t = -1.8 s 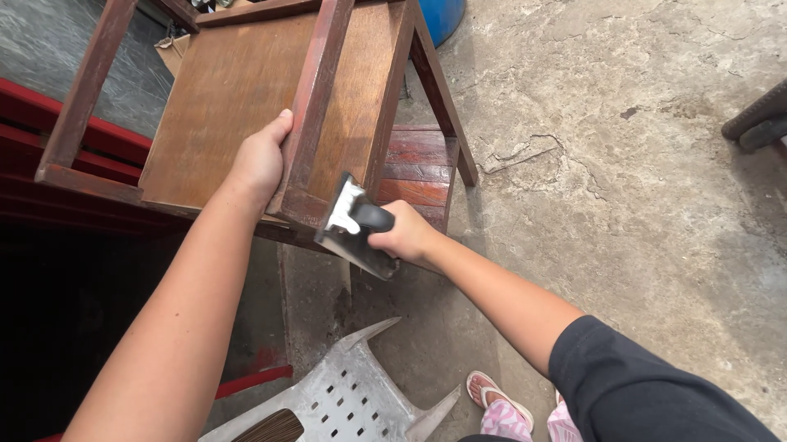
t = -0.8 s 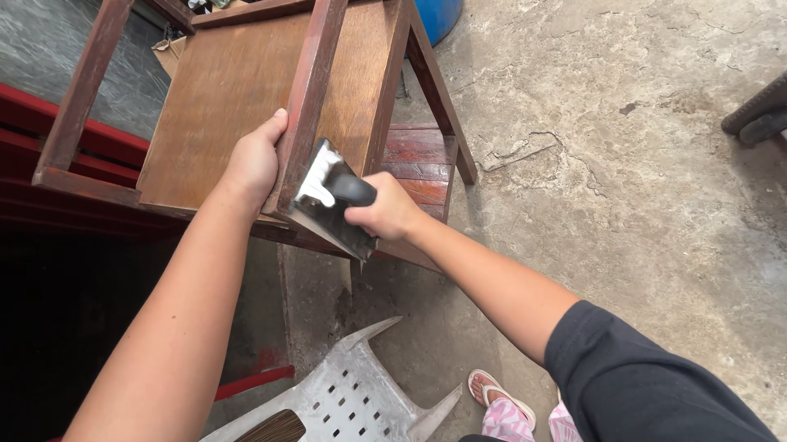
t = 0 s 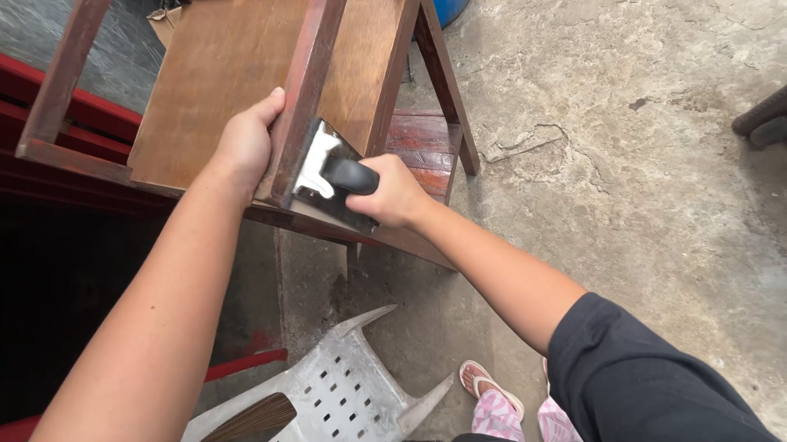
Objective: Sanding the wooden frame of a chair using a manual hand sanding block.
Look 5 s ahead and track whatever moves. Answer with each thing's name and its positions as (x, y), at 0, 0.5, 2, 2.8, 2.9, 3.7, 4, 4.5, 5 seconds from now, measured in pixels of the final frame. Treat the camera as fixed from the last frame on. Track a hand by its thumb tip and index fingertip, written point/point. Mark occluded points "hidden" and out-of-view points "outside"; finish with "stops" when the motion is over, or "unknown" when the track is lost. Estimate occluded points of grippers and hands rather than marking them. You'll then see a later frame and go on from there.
black-handled hand sanding block: (334, 176) (375, 215) (397, 188) (399, 157) (431, 79) (403, 115) (416, 113) (405, 147) (399, 85)
left hand: (280, 91)/(317, 115) (282, 91)/(311, 106) (297, 87)/(316, 108) outside/(324, 16) outside/(336, 16) outside/(338, 33) outside/(335, 31) outside/(338, 34) outside/(331, 28)
right hand: (359, 209)/(362, 200) (384, 226)/(373, 217) (378, 150)/(408, 176) (396, 125)/(411, 151) (444, 33)/(441, 69) (434, 59)/(426, 93) (437, 69)/(437, 104) (427, 92)/(425, 128) (432, 36)/(421, 73)

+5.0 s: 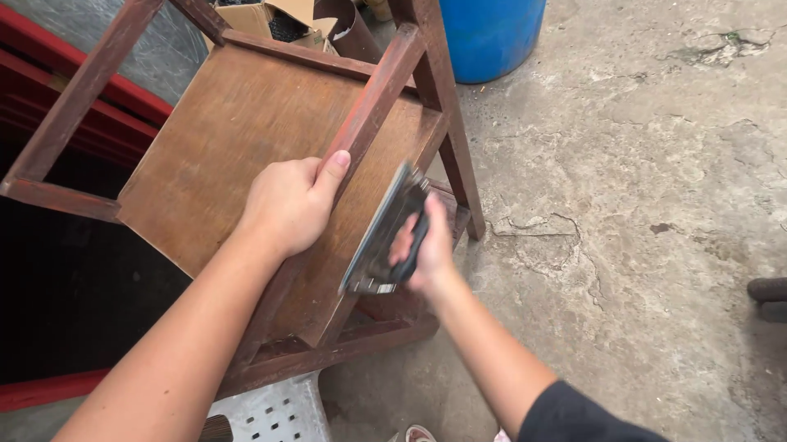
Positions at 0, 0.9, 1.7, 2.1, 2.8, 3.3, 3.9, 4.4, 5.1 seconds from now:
black-handled hand sanding block: (389, 233) (386, 247) (377, 270) (389, 254) (430, 171) (426, 181) (381, 297) (361, 326) (431, 175)
left hand: (341, 156)/(322, 190) (346, 155)/(325, 192) (346, 150)/(330, 188) (344, 151)/(332, 186) (347, 154)/(331, 186) (351, 153)/(335, 186) (349, 151)/(335, 178) (350, 151)/(332, 189) (349, 149)/(338, 186)
right hand: (436, 194)/(415, 226) (431, 211)/(412, 242) (421, 215)/(406, 250) (430, 215)/(413, 248) (472, 137)/(452, 167) (469, 152)/(452, 180) (416, 257)/(403, 293) (406, 276)/(389, 308) (468, 156)/(449, 187)

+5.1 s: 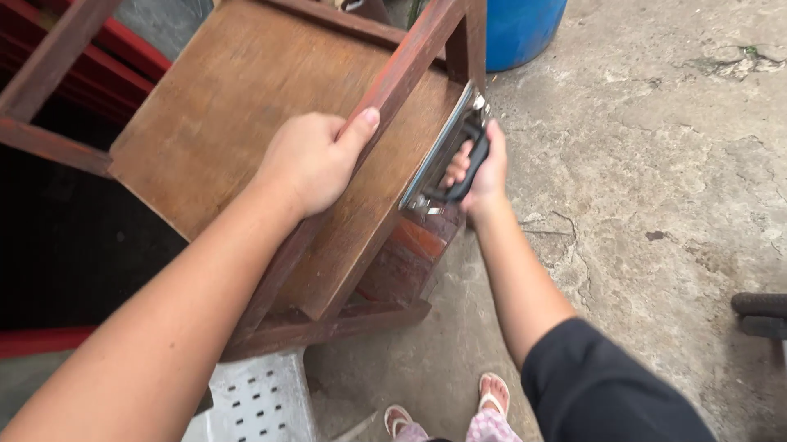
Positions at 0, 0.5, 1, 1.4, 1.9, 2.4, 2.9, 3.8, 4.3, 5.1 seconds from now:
black-handled hand sanding block: (448, 152) (406, 246) (504, 187) (516, 158) (432, 217) (425, 213) (413, 224) (439, 190) (441, 184) (397, 238)
left hand: (374, 108)/(354, 151) (380, 105)/(358, 144) (375, 103)/(361, 135) (271, 166)/(292, 228) (257, 155)/(297, 210) (264, 151)/(298, 211) (266, 156)/(301, 213) (271, 140)/(302, 217) (265, 142)/(296, 218) (271, 149)/(290, 212)
right hand: (489, 136)/(465, 167) (419, 241)/(416, 258) (492, 233)/(502, 221) (528, 213)/(531, 189) (436, 288)/(431, 269) (425, 276)/(428, 238) (413, 309)/(413, 282) (435, 258)/(444, 224) (436, 253)/(444, 216) (405, 314)/(404, 294)

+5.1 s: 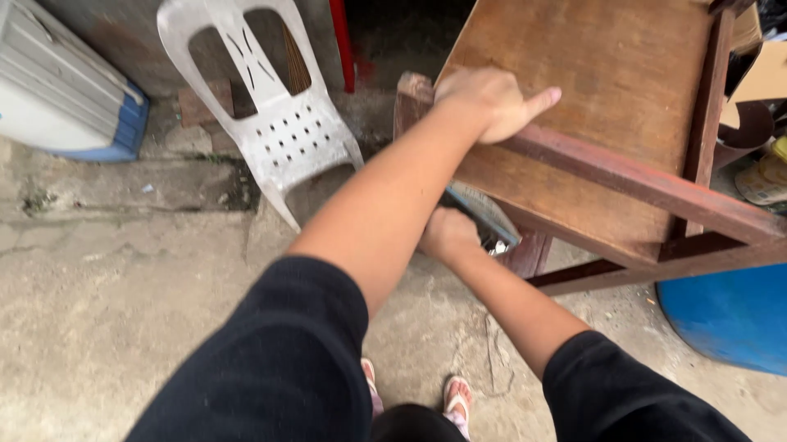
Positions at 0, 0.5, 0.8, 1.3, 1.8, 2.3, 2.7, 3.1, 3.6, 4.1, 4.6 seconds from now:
black-handled hand sanding block: (481, 219) (601, 278) (476, 217) (648, 310) (548, 255) (487, 225) (586, 297) (495, 276) (317, 172) (372, 205) (465, 276)
left hand: (560, 96)/(500, 123) (564, 95)/(496, 130) (562, 90)/(495, 124) (565, 101)/(496, 128) (564, 99)/(500, 122) (563, 104)/(491, 131) (468, 39)/(450, 42) (258, 200)/(310, 182) (207, 233)/(273, 226) (227, 244)/(235, 236) (264, 238)/(264, 238)
right hand: (418, 235)/(432, 233) (530, 276)/(564, 287) (412, 221)/(435, 223) (580, 296)/(614, 310) (485, 257)/(512, 259) (434, 237)/(462, 238) (531, 300)/(555, 313) (444, 287)/(469, 287) (256, 187)/(291, 183) (348, 230)/(360, 216) (444, 277)/(467, 276)

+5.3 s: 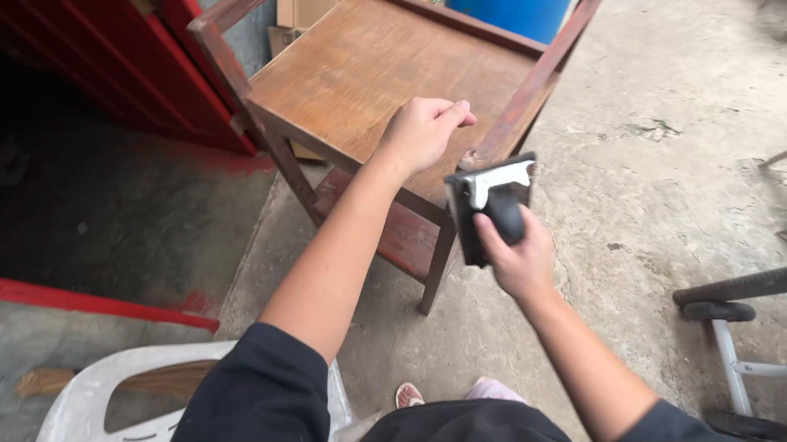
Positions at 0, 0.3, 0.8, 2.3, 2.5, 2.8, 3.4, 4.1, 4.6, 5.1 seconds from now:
black-handled hand sanding block: (494, 209) (486, 268) (500, 295) (460, 236) (453, 237) (441, 212) (467, 233) (480, 233) (454, 178) (490, 177)
left hand: (460, 103)/(466, 114) (435, 76)/(441, 96) (492, 89)/(488, 110) (527, 87)/(485, 108) (524, 88)/(481, 106) (527, 86)/(487, 109) (522, 91)/(484, 113) (532, 86)/(492, 109) (500, 78)/(483, 107) (457, 46)/(462, 91)
right hand: (479, 221)/(490, 218) (477, 270)/(488, 261) (488, 295)/(496, 283) (464, 251)/(462, 238) (459, 254)/(457, 243) (451, 238)/(454, 229) (467, 246)/(462, 230) (477, 246)/(475, 234) (472, 218)/(469, 207) (493, 202)/(487, 190)

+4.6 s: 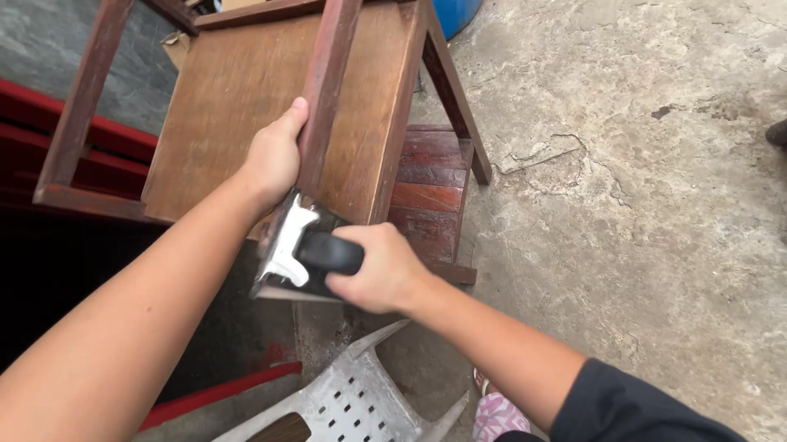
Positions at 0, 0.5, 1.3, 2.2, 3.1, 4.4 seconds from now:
black-handled hand sanding block: (307, 252) (340, 233) (420, 182) (513, 277) (404, 180) (402, 210)
left hand: (300, 105)/(324, 131) (227, 105)/(274, 143) (349, 334)/(386, 325) (372, 284)/(373, 274) (305, 91)/(310, 120) (307, 89)/(310, 111)
right hand: (350, 285)/(349, 267) (356, 263)/(349, 245) (428, 189)/(430, 172) (488, 270)/(503, 271) (426, 117)/(418, 161) (424, 137)/(413, 174)

